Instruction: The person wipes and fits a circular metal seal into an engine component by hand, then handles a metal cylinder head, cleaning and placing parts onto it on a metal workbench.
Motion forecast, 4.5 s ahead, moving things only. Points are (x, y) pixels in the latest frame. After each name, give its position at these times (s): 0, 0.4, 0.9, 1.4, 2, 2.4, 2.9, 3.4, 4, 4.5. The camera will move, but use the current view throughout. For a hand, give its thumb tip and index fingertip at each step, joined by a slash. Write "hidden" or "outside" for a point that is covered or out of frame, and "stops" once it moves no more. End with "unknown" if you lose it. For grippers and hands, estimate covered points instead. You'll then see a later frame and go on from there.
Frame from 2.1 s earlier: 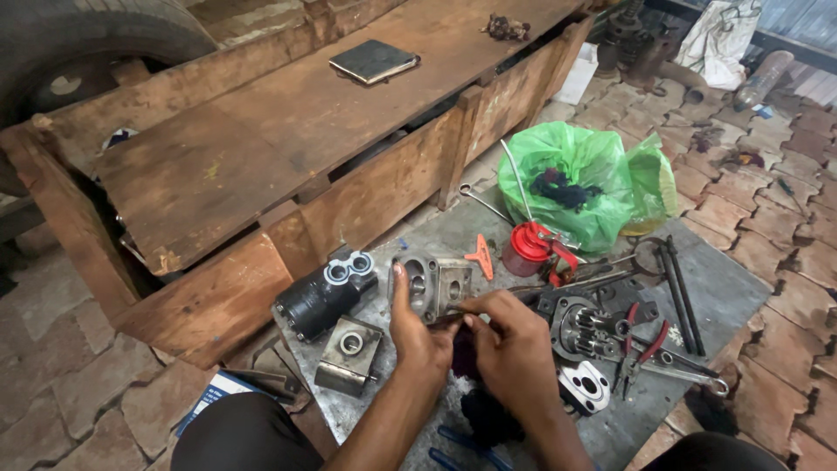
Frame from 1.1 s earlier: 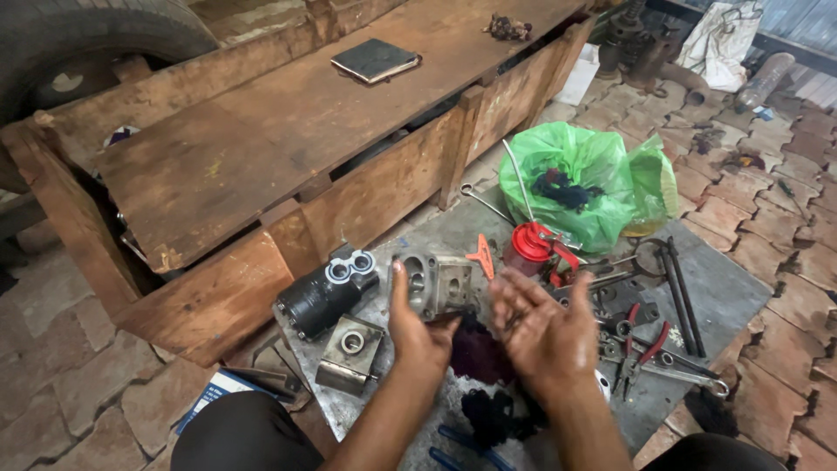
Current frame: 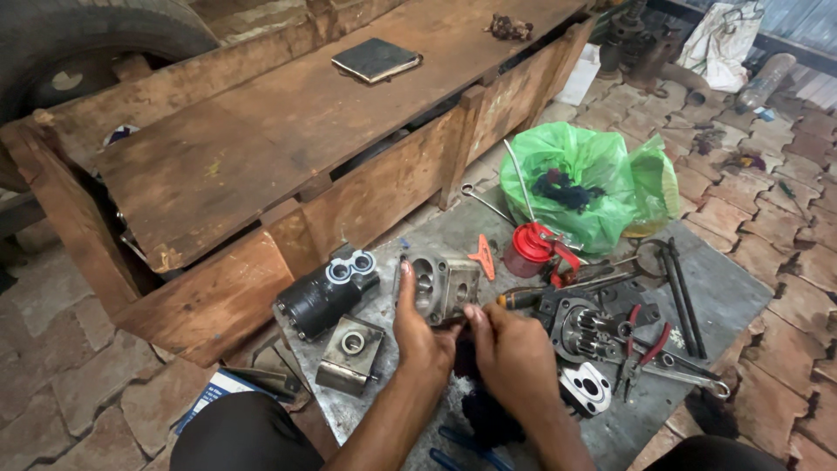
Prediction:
small dark navy rag: (490, 417) (490, 417) (490, 417) (490, 417) (490, 417) (490, 417) (478, 405) (471, 336) (494, 247) (494, 247)
right hand: (469, 310)/(479, 322) (471, 312)/(481, 324) (471, 308)/(478, 321) (472, 311)/(485, 328) (472, 314)/(483, 317) (541, 295)/(527, 300) (493, 412)/(504, 404) (468, 350)/(486, 329) (483, 406)/(467, 381) (478, 394)/(480, 396)

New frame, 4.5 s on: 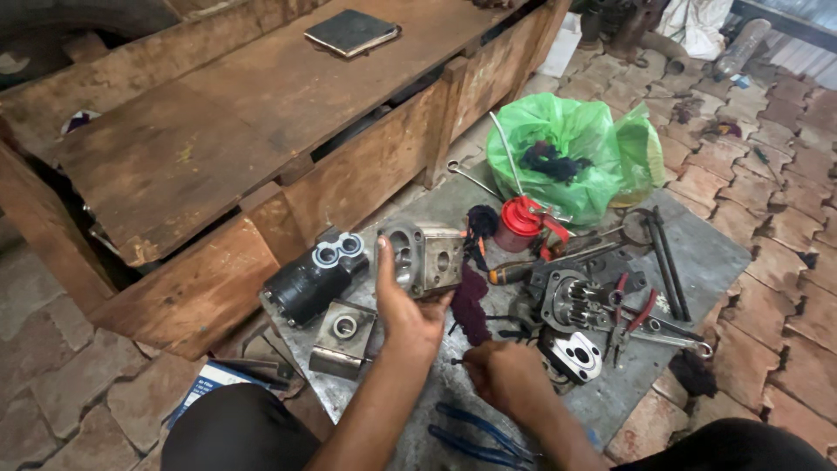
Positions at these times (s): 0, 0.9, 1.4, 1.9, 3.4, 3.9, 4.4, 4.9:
silver metal pump housing: (422, 259) (429, 256) (434, 253) (433, 257) (450, 265) (474, 323) (477, 331) (477, 331)
maroon and dark rag bundle: (469, 304) (469, 304) (469, 304) (469, 304) (544, 304) (601, 367) (534, 213) (412, 169)
small dark bolts: (459, 361) (633, 290) (709, 258) (690, 255) (687, 270) stops
left hand: (380, 242)/(405, 236) (387, 241)/(412, 236) (392, 238)/(417, 234) (390, 241)/(418, 238) (451, 243)/(447, 244) (489, 307)/(451, 299) (501, 266)/(469, 211) (423, 186)/(418, 152)
right hand: (471, 368)/(473, 369) (576, 278)/(576, 265) (699, 255)/(719, 257) (674, 258)/(692, 259) (561, 319)/(556, 303) (613, 377)/(598, 361) (534, 217)/(525, 196) (492, 257)/(486, 231)

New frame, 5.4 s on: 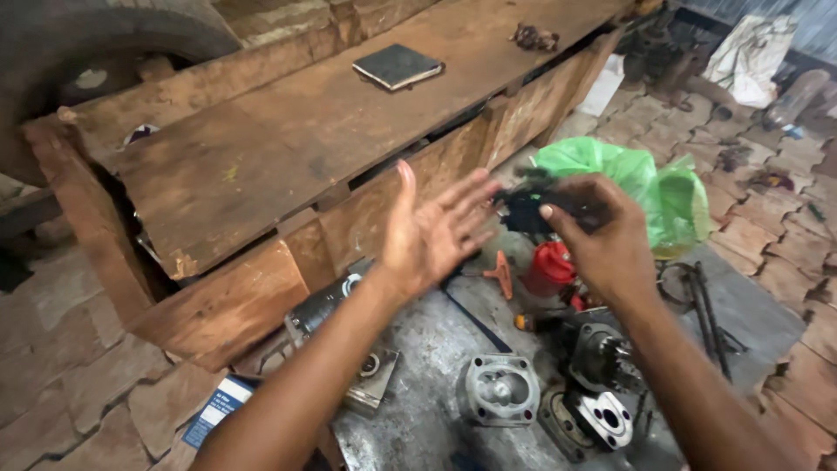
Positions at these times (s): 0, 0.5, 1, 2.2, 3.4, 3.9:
small dark navy rag: (536, 209) (535, 199) (454, 214) (479, 222) (570, 204) hidden
maroon and dark rag bundle: (454, 225) (465, 247) stops
left hand: (407, 169)/(486, 184) (472, 219)/(533, 202) (460, 204)/(468, 230) (491, 225)/(499, 218) (521, 278)/(553, 245) (523, 319)/(530, 272)
right hand: (536, 221)/(544, 198) (539, 210)/(545, 200) (473, 314)/(468, 235) (483, 292)/(531, 212) (582, 196)/(558, 180) (550, 211)/(551, 196)

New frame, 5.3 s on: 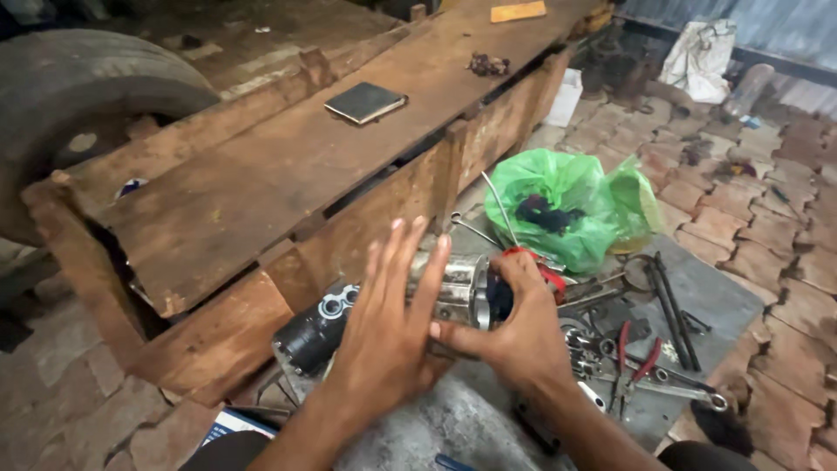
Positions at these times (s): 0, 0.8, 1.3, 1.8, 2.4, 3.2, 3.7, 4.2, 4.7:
silver metal pump housing: (449, 290) (439, 299) (436, 306) (459, 344) (467, 338) (469, 347) (447, 344) (453, 344) (452, 338)
small dark navy rag: (498, 296) (446, 289) (453, 328) (451, 317) (488, 285) (513, 301) (488, 307) (452, 322) (454, 301)
left hand: (453, 363)/(441, 249) (463, 353)/(432, 263) (467, 355)/(434, 277) (480, 389)/(457, 308) (481, 388)/(458, 299) (476, 389)/(460, 311) (452, 392)/(429, 319) (473, 385)/(433, 305) (470, 383)/(426, 300)
right hand: (440, 329)/(484, 268) (447, 330)/(447, 320) (472, 339)/(474, 325) (479, 332)/(457, 308) (500, 318)/(498, 299) (520, 316)/(537, 301) (494, 315)/(495, 296) (452, 327)/(451, 307) (450, 326)/(461, 317)

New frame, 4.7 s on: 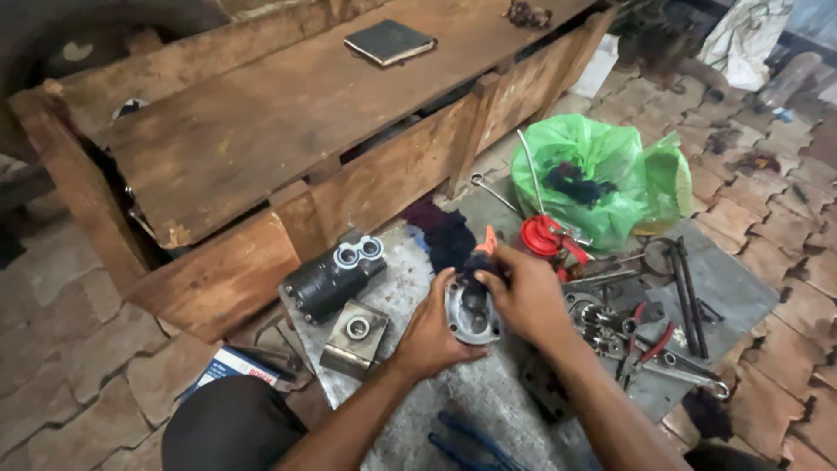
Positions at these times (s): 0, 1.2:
small dark navy rag: (479, 273) (473, 304)

